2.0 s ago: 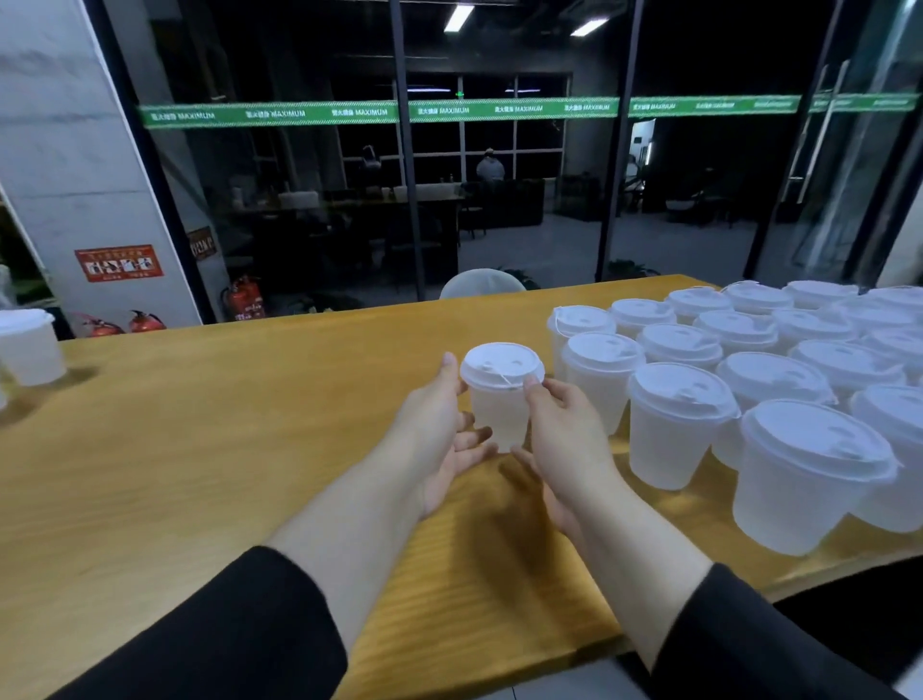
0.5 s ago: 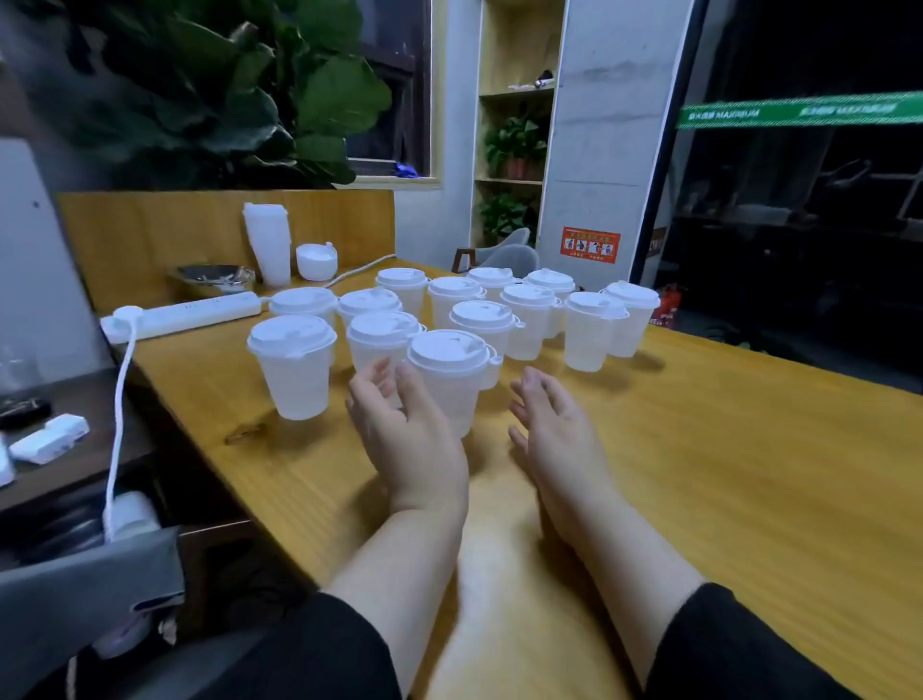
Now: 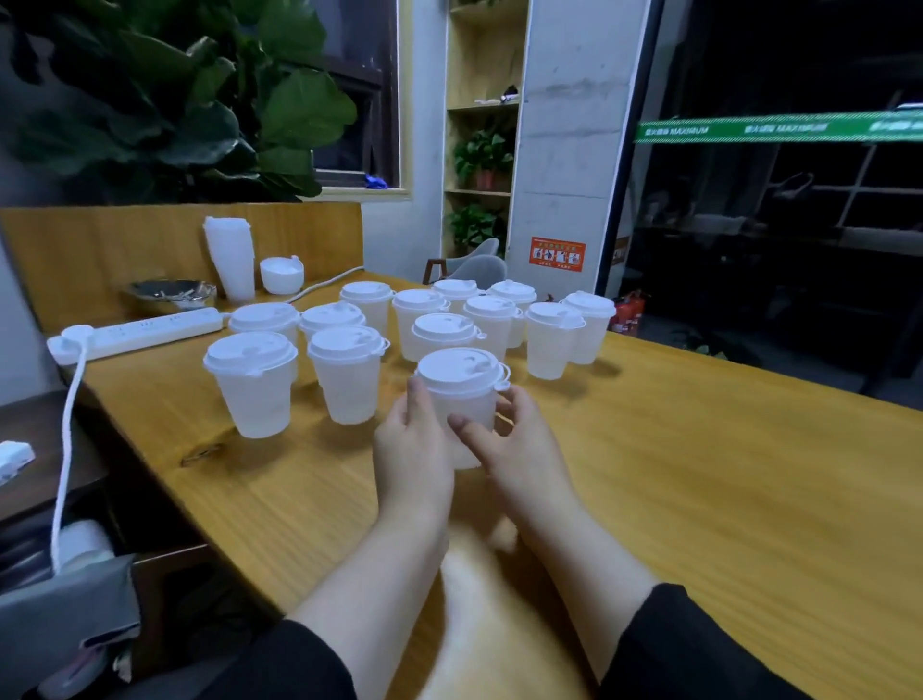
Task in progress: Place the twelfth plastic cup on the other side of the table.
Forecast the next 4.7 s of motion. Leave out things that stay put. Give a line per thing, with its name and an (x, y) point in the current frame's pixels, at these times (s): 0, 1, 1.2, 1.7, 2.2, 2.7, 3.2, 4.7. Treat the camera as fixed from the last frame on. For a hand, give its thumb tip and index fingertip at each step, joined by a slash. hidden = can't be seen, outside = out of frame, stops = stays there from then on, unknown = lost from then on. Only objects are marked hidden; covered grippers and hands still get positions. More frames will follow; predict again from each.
frosted plastic cup with white lid: (461, 404) outside outside outside outside outside outside outside
left hand: (415, 361)/(453, 390) outside outside outside outside outside outside outside
right hand: (449, 419)/(475, 389) outside outside outside outside outside outside outside

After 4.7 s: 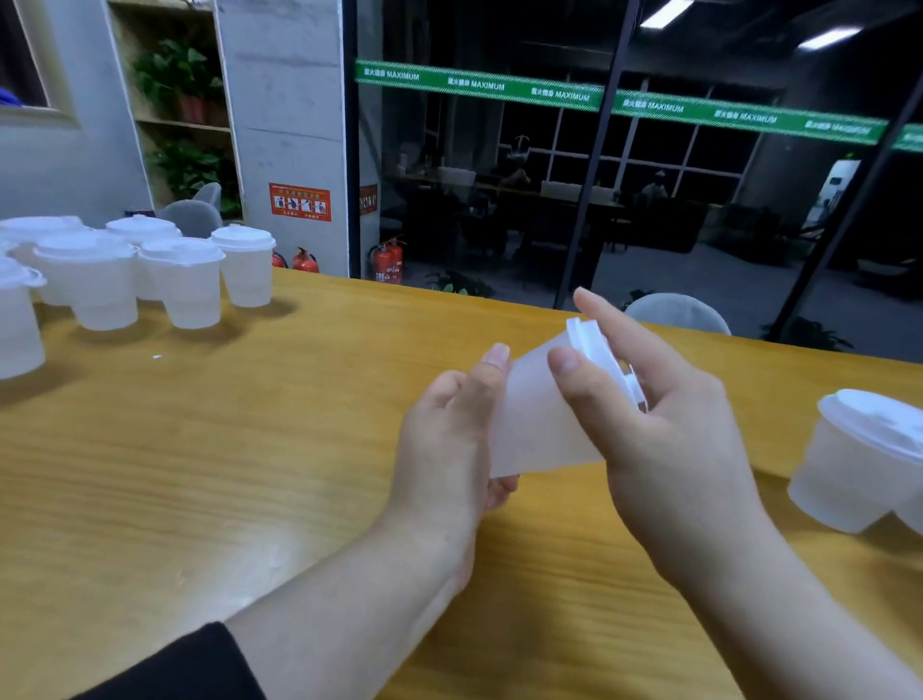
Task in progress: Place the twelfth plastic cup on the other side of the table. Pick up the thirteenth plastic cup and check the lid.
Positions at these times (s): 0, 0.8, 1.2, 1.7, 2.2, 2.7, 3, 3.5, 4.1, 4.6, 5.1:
frosted plastic cup with white lid: (560, 404) (780, 316) outside outside (862, 569) (892, 545) (900, 565) stops
frosted plastic cup with white lid: (16, 318) (16, 318) (16, 318) (16, 318) (16, 318) (16, 318) (16, 318) (16, 318) (32, 317) (144, 342) (479, 447)
left hand: (507, 350)/(513, 403) outside unknown
right hand: (561, 352)/(582, 283) outside unknown

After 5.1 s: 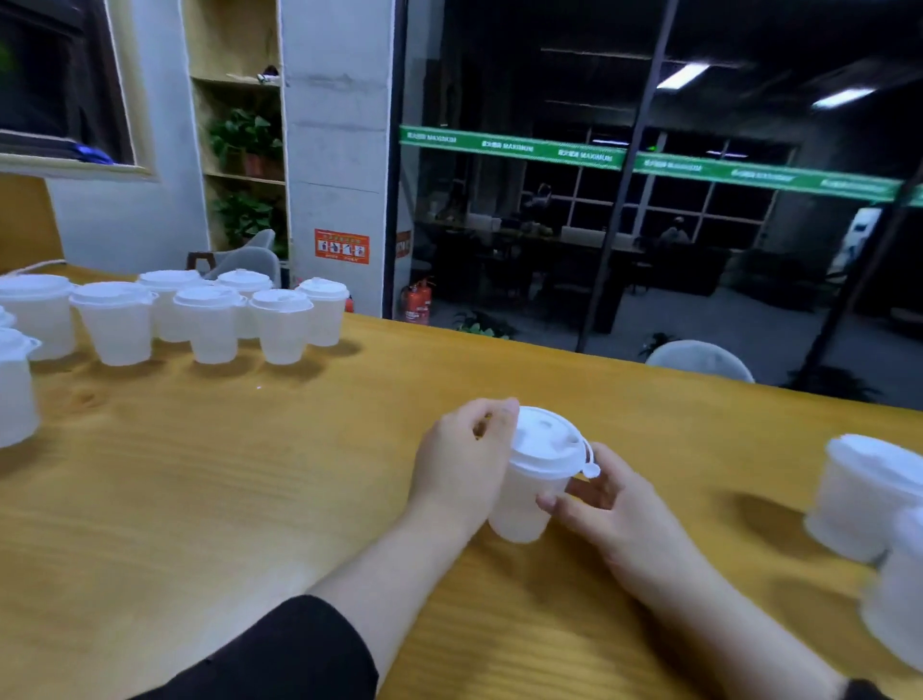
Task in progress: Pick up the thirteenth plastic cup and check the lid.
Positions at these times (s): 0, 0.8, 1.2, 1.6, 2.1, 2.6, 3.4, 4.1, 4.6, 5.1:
frosted plastic cup with white lid: (534, 472) (573, 487) (580, 499) (583, 501) (581, 503) (573, 497) (653, 458) (637, 451) (633, 454) (630, 457)
left hand: (509, 399)/(519, 421) (573, 465)/(557, 413) (578, 483)/(567, 421) (584, 487)/(567, 420) (583, 485)/(565, 413) (501, 374)/(524, 385) (610, 434)/(645, 467) (586, 412)/(601, 444) (581, 415)/(599, 444) (581, 420)/(592, 453)
right hand: (539, 501)/(541, 446) (615, 489)/(611, 487) (633, 453)/(634, 464) (621, 474)/(608, 471) (614, 494)/(605, 468) (561, 485)/(551, 401) (648, 456)/(623, 372) (634, 419)/(625, 367) (620, 429)/(621, 372) (651, 424)/(651, 369)

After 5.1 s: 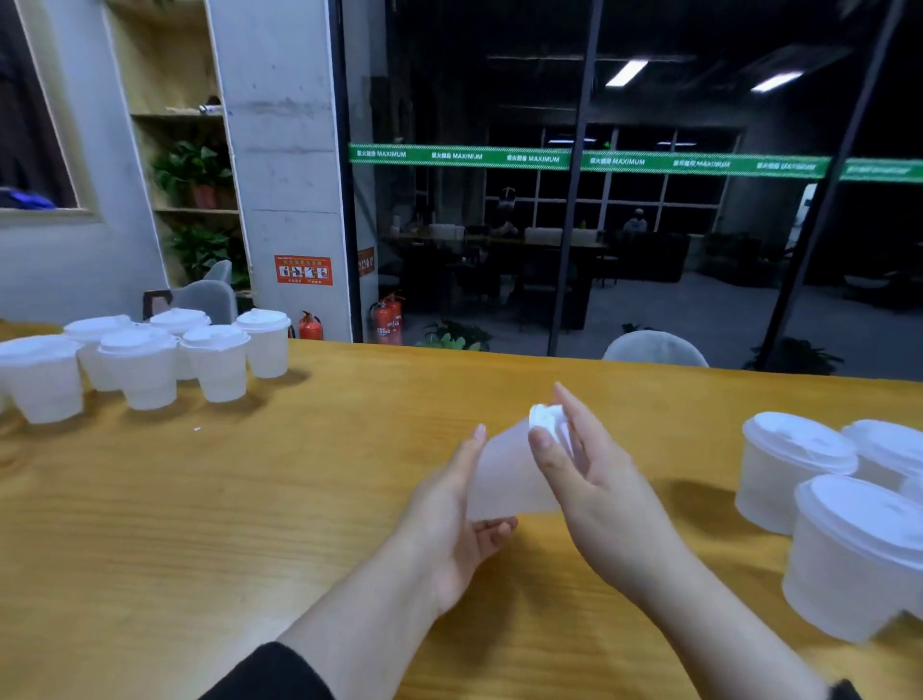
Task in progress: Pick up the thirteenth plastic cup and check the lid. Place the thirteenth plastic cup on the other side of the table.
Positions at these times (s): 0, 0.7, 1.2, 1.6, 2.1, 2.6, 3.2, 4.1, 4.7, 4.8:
frosted plastic cup with white lid: (525, 465) (917, 534) outside outside outside outside hidden hidden hidden hidden
frosted plastic cup with white lid: (219, 362) (219, 362) (219, 362) (219, 362) (219, 362) (219, 362) (219, 362) (224, 367) (402, 474) (432, 495)
left hand: (493, 430)/(514, 460) outside/(839, 313) outside outside outside (730, 540)/(769, 583) (84, 412)/(115, 430) (176, 346)/(216, 369) (351, 402)/(384, 394) (400, 420)/(433, 426)
right hand: (540, 430)/(554, 373) (900, 559)/(740, 484) outside outside outside outside (255, 429)/(252, 433) (213, 376)/(240, 355) (386, 505)/(400, 436) (428, 533)/(431, 460)

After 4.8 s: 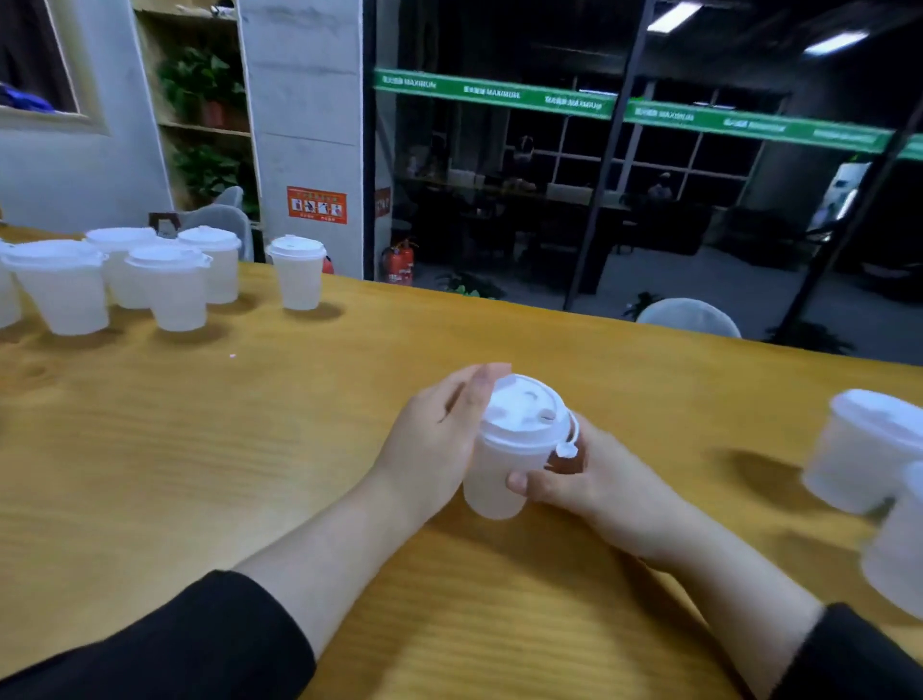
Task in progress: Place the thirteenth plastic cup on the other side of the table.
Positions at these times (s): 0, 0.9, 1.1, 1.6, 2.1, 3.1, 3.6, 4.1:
frosted plastic cup with white lid: (512, 445) (555, 461) (561, 466) (565, 468) (565, 469) (654, 421) (654, 412) (650, 406)
left hand: (490, 362)/(514, 372) (555, 408)/(554, 378) (559, 412)/(565, 389) (561, 412)/(564, 387) (565, 404)/(566, 376) (620, 409)/(658, 431) (614, 389)/(647, 422) (602, 378)/(626, 404)
right hand: (508, 484)/(507, 408) (620, 466)/(624, 462) (632, 427)/(625, 433) (621, 460)/(600, 441) (593, 471)/(606, 432) (672, 409)/(668, 323) (693, 399)/(674, 320) (698, 398)/(683, 306)

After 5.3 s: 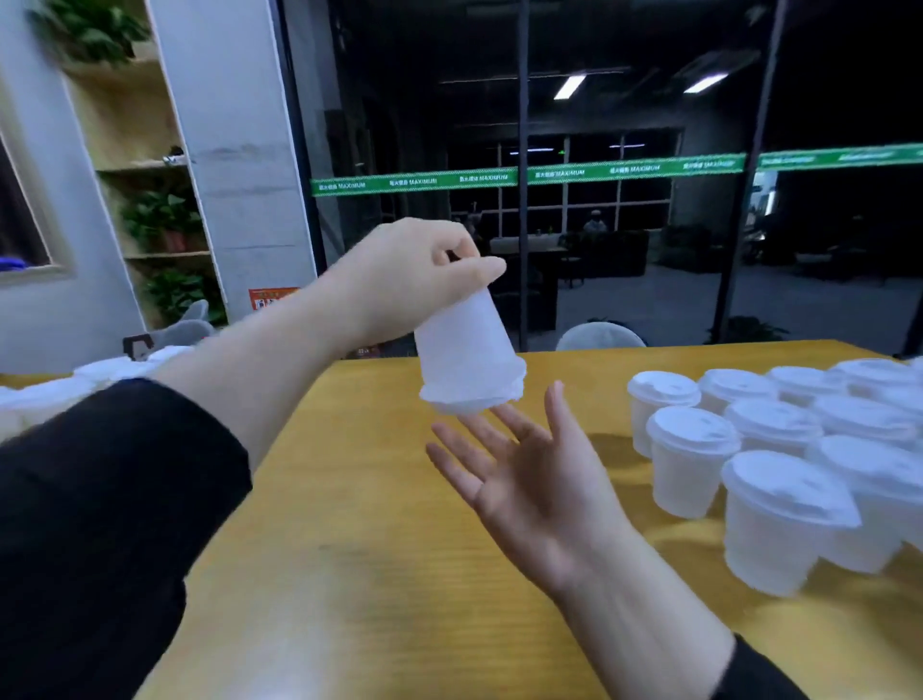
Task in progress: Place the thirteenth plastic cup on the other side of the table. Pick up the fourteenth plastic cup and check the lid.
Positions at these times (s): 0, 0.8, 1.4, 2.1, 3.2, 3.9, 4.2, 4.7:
frosted plastic cup with white lid: (464, 343) (742, 485) outside outside hidden hidden hidden hidden
frosted plastic cup with white lid: (250, 369) (250, 369) (250, 369) (250, 369) (250, 369) (249, 366) (277, 379) (414, 421)
left hand: (501, 258)/(475, 283) (731, 399)/(690, 399) outside (857, 536)/(912, 598) (189, 402)/(202, 405) (212, 391)/(216, 390) (227, 366)/(250, 389) (395, 390)/(410, 397)
right hand: (545, 380)/(472, 393) (853, 461)/(743, 468) outside outside (270, 399)/(278, 392) (227, 368)/(260, 337) (253, 387)/(292, 344) (410, 437)/(438, 381)

